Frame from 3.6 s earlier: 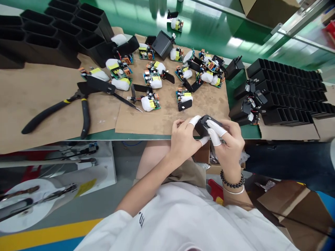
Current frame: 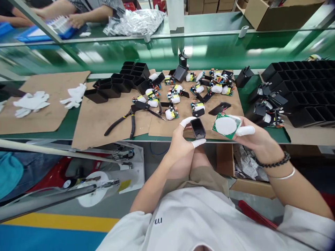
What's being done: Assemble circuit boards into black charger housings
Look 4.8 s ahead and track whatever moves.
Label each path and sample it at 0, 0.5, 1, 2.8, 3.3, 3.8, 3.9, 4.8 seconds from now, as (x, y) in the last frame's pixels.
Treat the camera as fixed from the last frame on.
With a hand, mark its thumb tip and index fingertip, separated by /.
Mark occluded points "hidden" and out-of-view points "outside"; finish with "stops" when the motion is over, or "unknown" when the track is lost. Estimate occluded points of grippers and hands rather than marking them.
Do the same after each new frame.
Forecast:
black charger housing: (198, 128) (194, 128) (202, 133) hidden (201, 132) (200, 146) (203, 139) (220, 117)
circuit board with plug cover: (226, 125) (229, 127) (225, 134) (211, 147) (207, 134) (201, 142) (206, 137) (226, 114)
left hand: (204, 139)/(195, 118) (197, 130)/(189, 118) (199, 140)/(195, 124) unknown
right hand: (230, 130)/(223, 119) (229, 131)/(227, 125) (215, 143)/(231, 129) (200, 157)/(216, 136) (198, 146)/(208, 127) (211, 137)/(211, 127) (211, 133)/(212, 125) (213, 129)/(214, 120)

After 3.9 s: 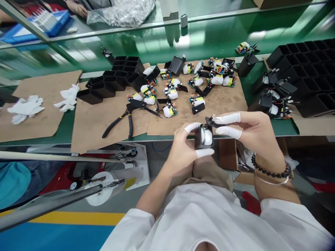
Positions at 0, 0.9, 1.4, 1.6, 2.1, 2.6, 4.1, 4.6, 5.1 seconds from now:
black charger housing: (204, 137) (217, 107) (209, 122) (212, 127) (206, 142) (198, 138) (198, 54) (177, 50) (158, 47)
circuit board with plug cover: (207, 135) (230, 110) (213, 124) (215, 127) (214, 142) (212, 130) hidden hidden hidden
circuit board with plug cover: (243, 48) (243, 48) (243, 48) (243, 48) (243, 48) (243, 48) (243, 48) (243, 48) (139, 36)
left hand: (214, 149)/(202, 127) (171, 135)/(164, 124) (210, 137)/(204, 117) (208, 138)/(210, 120) (211, 158)/(209, 129) (188, 124)/(208, 133) (182, 105)/(182, 89) (104, 97)/(102, 92) (101, 99)/(88, 88)
right hand: (212, 130)/(213, 122) (215, 125)/(215, 116) (211, 131)/(210, 124) (211, 130)/(212, 113) (218, 137)/(208, 122) (217, 135)/(215, 108) (207, 68)/(210, 56) (168, 51)/(164, 42) (163, 49)/(158, 45)

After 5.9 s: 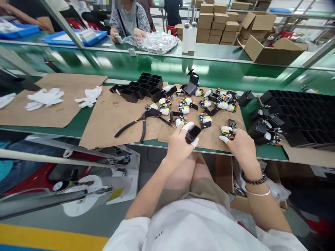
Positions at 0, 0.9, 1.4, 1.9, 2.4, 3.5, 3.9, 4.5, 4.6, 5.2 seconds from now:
black charger housing: (193, 134) (210, 137) (218, 139) (221, 146) (221, 147) (212, 147) (213, 143) (217, 135) (211, 138) (213, 135)
circuit board with plug cover: (227, 132) (234, 130) (231, 144) (231, 151) (230, 150) (215, 149) (213, 144) (219, 136) hidden hidden
left hand: (194, 137)/(192, 122) (214, 150)/(206, 121) (214, 149)/(221, 127) (216, 152)/(230, 131) (217, 152)/(230, 132) (204, 153)/(215, 138) (209, 153)/(214, 136) (182, 150)/(179, 133) (177, 151)/(172, 135) (180, 151)/(176, 135)
right hand: (224, 137)/(233, 136) (232, 138)/(234, 127) (223, 155)/(234, 136) (228, 162)/(242, 138) (226, 161)/(239, 137) (236, 143)/(229, 135) (222, 150)/(213, 136) (212, 143)/(208, 131) (212, 143)/(206, 133) (212, 141)/(206, 131)

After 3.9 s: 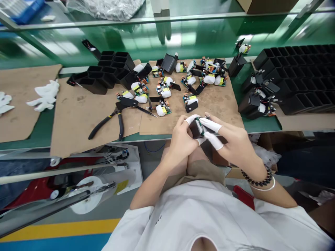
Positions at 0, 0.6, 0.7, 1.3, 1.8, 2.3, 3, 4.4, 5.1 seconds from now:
black charger housing: (196, 128) (195, 118) (188, 123) (190, 117) (187, 127) (174, 127) (182, 22) (161, 43) (161, 43)
circuit board with plug cover: (200, 127) (204, 117) hidden hidden hidden (201, 127) hidden hidden hidden
black charger housing: (94, 86) (94, 86) (94, 86) (94, 86) (94, 86) (94, 86) (94, 86) (176, 118) (186, 118)
circuit board with plug cover: (244, 49) (244, 49) (244, 49) (244, 49) (244, 49) (244, 49) (244, 49) (213, 107) (196, 120)
left hand: (198, 137)/(200, 119) (168, 140)/(160, 122) (163, 142)/(154, 125) (166, 141)/(158, 125) (203, 136)/(187, 115) (175, 118)/(185, 125) (160, 126)/(166, 116) (182, 123)/(173, 103) (194, 128)/(187, 107)
right hand: (209, 133)/(197, 120) (198, 128)/(191, 115) (198, 127)/(190, 117) (199, 124)/(190, 114) (203, 123)/(190, 119) (205, 136)/(204, 131) (200, 54)/(202, 45) (222, 112)/(218, 106) (205, 123)/(205, 98)

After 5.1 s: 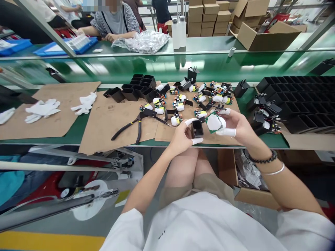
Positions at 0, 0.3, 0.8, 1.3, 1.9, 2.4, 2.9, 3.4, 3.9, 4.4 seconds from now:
black charger housing: (197, 129) (201, 140) (204, 143) (202, 142) (201, 145) (202, 148) (199, 143) (200, 142) (203, 144) (203, 149)
circuit board with plug cover: (215, 123) (215, 140) (218, 144) (207, 143) (203, 146) (217, 148) (215, 141) (205, 139) (205, 138) (209, 144)
left hand: (204, 138)/(198, 120) (210, 150)/(210, 125) (208, 149)/(214, 126) (206, 149)/(212, 127) (206, 152)/(211, 130) (217, 164)/(213, 132) (208, 152)/(210, 129) (210, 162)/(206, 136) (214, 159)/(208, 134) (216, 162)/(214, 137)
right hand: (215, 132)/(215, 113) (210, 157)/(219, 128) (215, 161)/(224, 132) (211, 159)/(220, 131) (215, 158)/(223, 137) (215, 159)/(216, 141) (210, 153)/(209, 134) (215, 145)/(213, 126) (203, 158)/(213, 134) (208, 164)/(213, 139)

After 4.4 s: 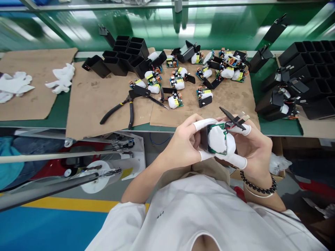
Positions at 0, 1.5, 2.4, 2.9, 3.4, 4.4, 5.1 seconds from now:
circuit board with plug cover: (220, 139) (217, 138) (223, 142) (222, 140) (220, 142) (220, 148) (215, 147)
left hand: (221, 154)/(222, 125) (214, 147)/(219, 125) (215, 144)/(221, 122) (221, 152)/(221, 120) (215, 147)/(219, 121) (206, 149)/(223, 127) (207, 148)/(217, 126)
right hand: (212, 156)/(222, 129) (213, 145)/(213, 129) (219, 153)/(227, 134) (215, 155)/(224, 130) (212, 156)/(222, 130) (213, 161)/(221, 136) (206, 155)/(214, 136)

